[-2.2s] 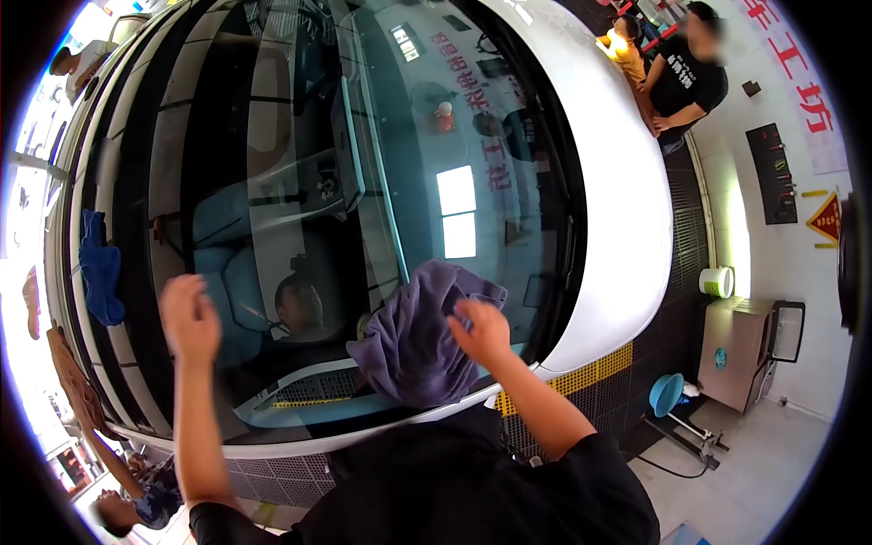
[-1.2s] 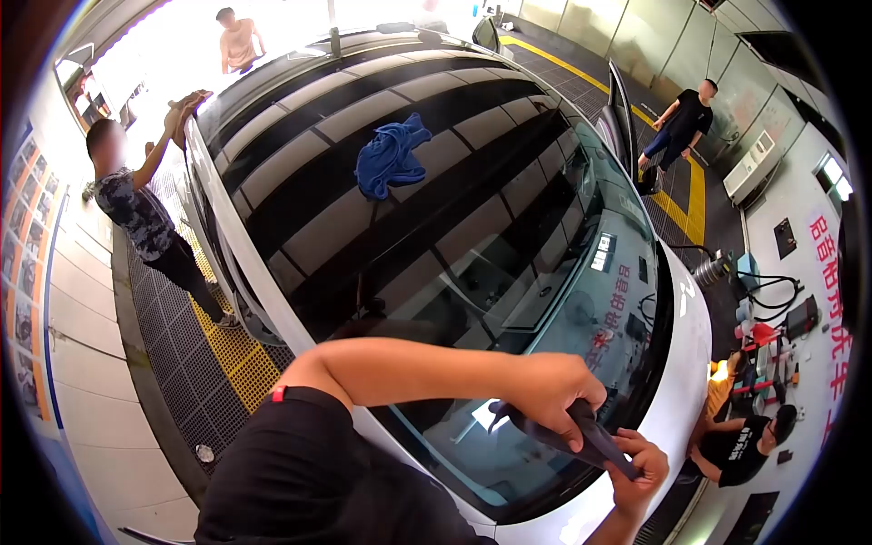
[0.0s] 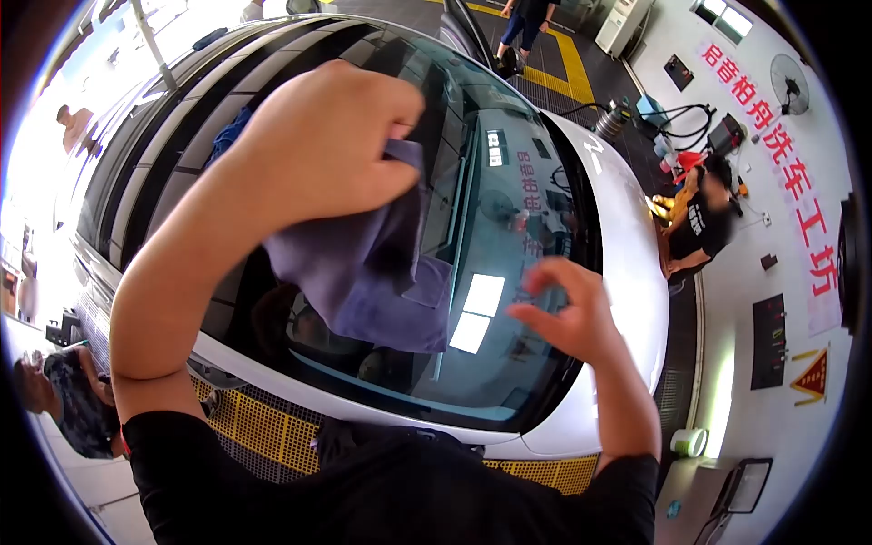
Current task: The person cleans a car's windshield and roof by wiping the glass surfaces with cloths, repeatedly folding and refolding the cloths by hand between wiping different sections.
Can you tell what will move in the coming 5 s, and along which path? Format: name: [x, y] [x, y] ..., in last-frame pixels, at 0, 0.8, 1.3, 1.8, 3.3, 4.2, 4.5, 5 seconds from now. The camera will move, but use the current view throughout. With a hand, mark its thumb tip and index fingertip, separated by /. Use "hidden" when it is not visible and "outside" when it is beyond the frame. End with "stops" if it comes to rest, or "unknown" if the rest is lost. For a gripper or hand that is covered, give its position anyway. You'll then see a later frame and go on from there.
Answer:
purple microfiber cloth: [365, 266] [471, 157] [503, 186] [481, 182] [544, 303] [554, 324] [555, 345] [587, 314]
left hand: [384, 153]/[361, 131] [349, 3]/outside outside outside [511, 285]/[523, 275] [506, 353]/[512, 341] [476, 358]/[485, 344] [450, 309]/[453, 300]
right hand: [516, 310]/[540, 278] [582, 200]/[604, 209] [639, 226]/[658, 213] [679, 257]/[686, 246] [583, 317]/[586, 305] [594, 328]/[591, 321] [617, 338]/[605, 330] [680, 320]/[681, 305]

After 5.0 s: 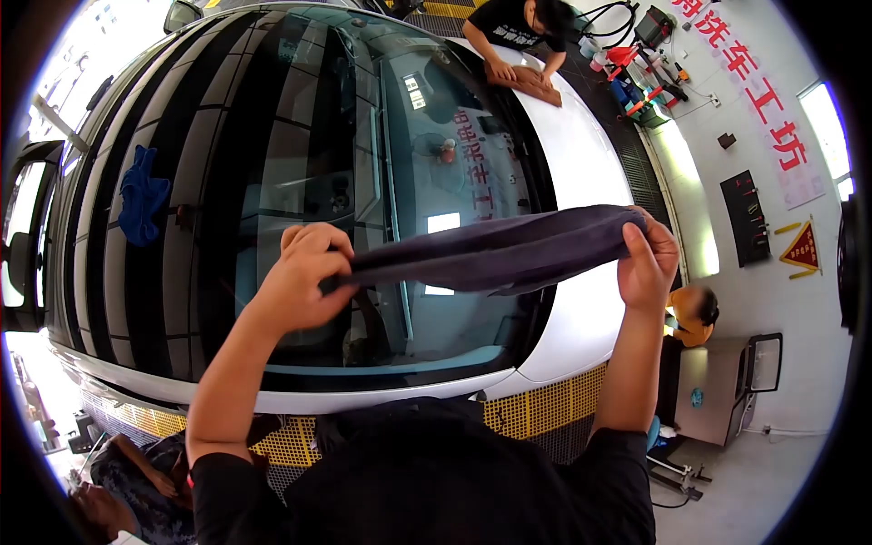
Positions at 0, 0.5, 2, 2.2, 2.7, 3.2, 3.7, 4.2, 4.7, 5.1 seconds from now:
purple microfiber cloth: [497, 253] [469, 337] [439, 264] [420, 283] [435, 315] [412, 323] [363, 202] [385, 190] [411, 241] [345, 222]
left hand: [346, 290]/[343, 280] [301, 400]/[291, 414] [348, 331]/[347, 317] [419, 347]/[426, 327] [398, 338]/[412, 296] [340, 357]/[335, 341] [289, 237]/[277, 215] [299, 207]/[306, 195] [334, 284]/[287, 249] [286, 161]/[276, 133]
right hand: [627, 230]/[624, 211] [634, 253]/[624, 242] [535, 287]/[545, 274] [458, 333]/[450, 315] [465, 342]/[461, 320] [494, 358]/[492, 336] [444, 184]/[442, 165] [470, 226]/[461, 194] [532, 267]/[534, 238] [356, 184]/[377, 137]

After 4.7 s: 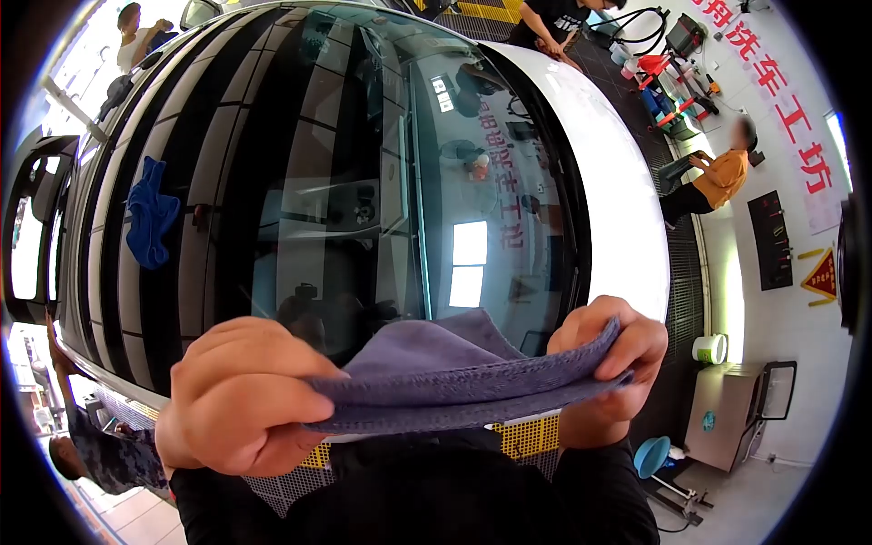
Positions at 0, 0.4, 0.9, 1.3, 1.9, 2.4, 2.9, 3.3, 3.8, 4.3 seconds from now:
purple microfiber cloth: [456, 375] [370, 263] [362, 253] [423, 227] [412, 182] [483, 211] [391, 158] [488, 193] [396, 224] [524, 282]
left hand: [364, 420]/[306, 392] [303, 192]/[292, 159] [224, 213]/[208, 195] [201, 212]/[192, 195] [208, 211]/[197, 192] [202, 216]/[194, 196] [205, 215]/[193, 196] [199, 215]/[192, 196] [202, 212]/[194, 192] [206, 204]/[194, 186]
right hand: [586, 390]/[594, 361] [383, 220]/[407, 166] [349, 256]/[349, 228] [427, 217]/[430, 197] [404, 176]/[404, 163] [494, 195]/[492, 181] [384, 155]/[381, 141] [493, 182]/[492, 170] [397, 237]/[386, 221] [514, 270]/[519, 255]

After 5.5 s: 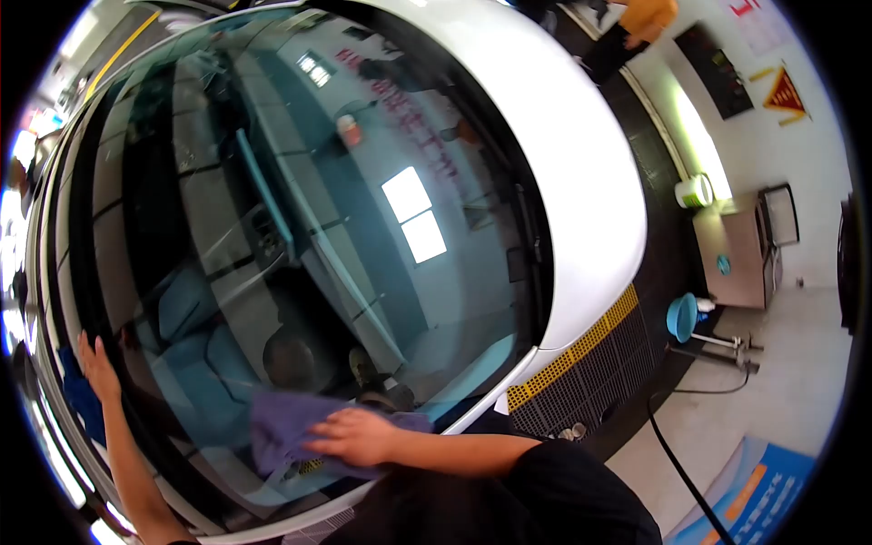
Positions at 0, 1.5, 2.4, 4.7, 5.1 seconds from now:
purple microfiber cloth: [327, 433] [506, 228] [526, 335] [497, 198] [507, 223]
left hand: [95, 341]/[81, 332] [93, 360]/[78, 348] [90, 345]/[75, 339] [98, 342]/[77, 339] [96, 340]/[83, 336]
right hand: [338, 449]/[316, 441] [482, 237]/[499, 207] [521, 329]/[531, 320] [472, 184]/[480, 162] [493, 235]/[496, 212]

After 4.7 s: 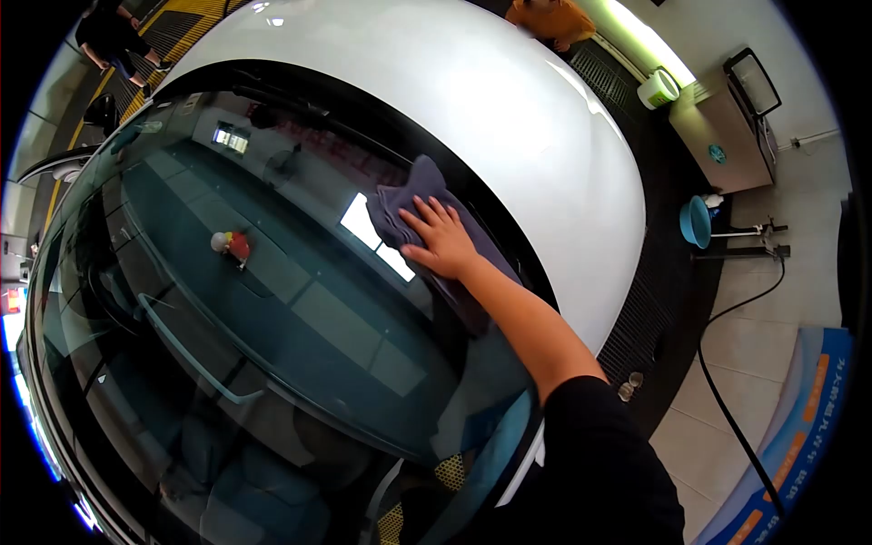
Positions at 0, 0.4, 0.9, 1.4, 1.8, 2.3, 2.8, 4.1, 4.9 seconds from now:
purple microfiber cloth: [439, 243] [463, 271] [375, 219] [351, 172] [497, 316] [479, 399] [494, 395] [465, 271] [473, 285]
left hand: outside/[136, 544] outside/[138, 542] outside outside/[137, 544] [144, 544]/[135, 540] [143, 538]/[134, 538] [506, 426]/[493, 385] [487, 266]/[468, 215] [487, 278]/[477, 227]
right hand: [397, 241]/[397, 203] [451, 294]/[444, 262] [346, 224]/[339, 191] [338, 176]/[335, 149] [486, 318]/[487, 288] [463, 416]/[457, 387] [461, 427]/[450, 398] [558, 295]/[581, 274] [556, 294]/[575, 272]

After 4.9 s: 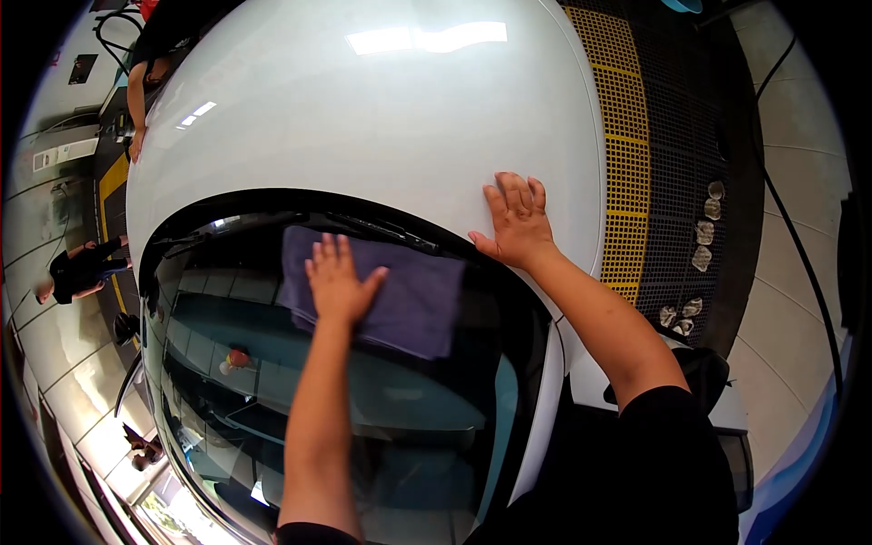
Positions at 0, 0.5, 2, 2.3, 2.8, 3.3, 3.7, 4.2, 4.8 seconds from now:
purple microfiber cloth: [375, 290] [392, 297] [406, 302] [320, 254] [395, 298] [489, 346] [485, 357] [496, 343] [459, 490]
left hand: [386, 271]/[343, 234] [435, 286]/[376, 251] [410, 304]/[384, 261] [320, 247]/[299, 219] [410, 298]/[374, 256] [505, 376]/[486, 338] [462, 466]/[456, 454] [452, 495]/[453, 487] [518, 521]/[483, 486]
right hand: [473, 235]/[490, 188] [473, 234]/[490, 187] [418, 352]/[403, 292] [326, 295]/[313, 237] [425, 342]/[411, 283] [521, 402]/[521, 344] [441, 388]/[453, 354] [419, 354]/[419, 330] [491, 512]/[478, 498]

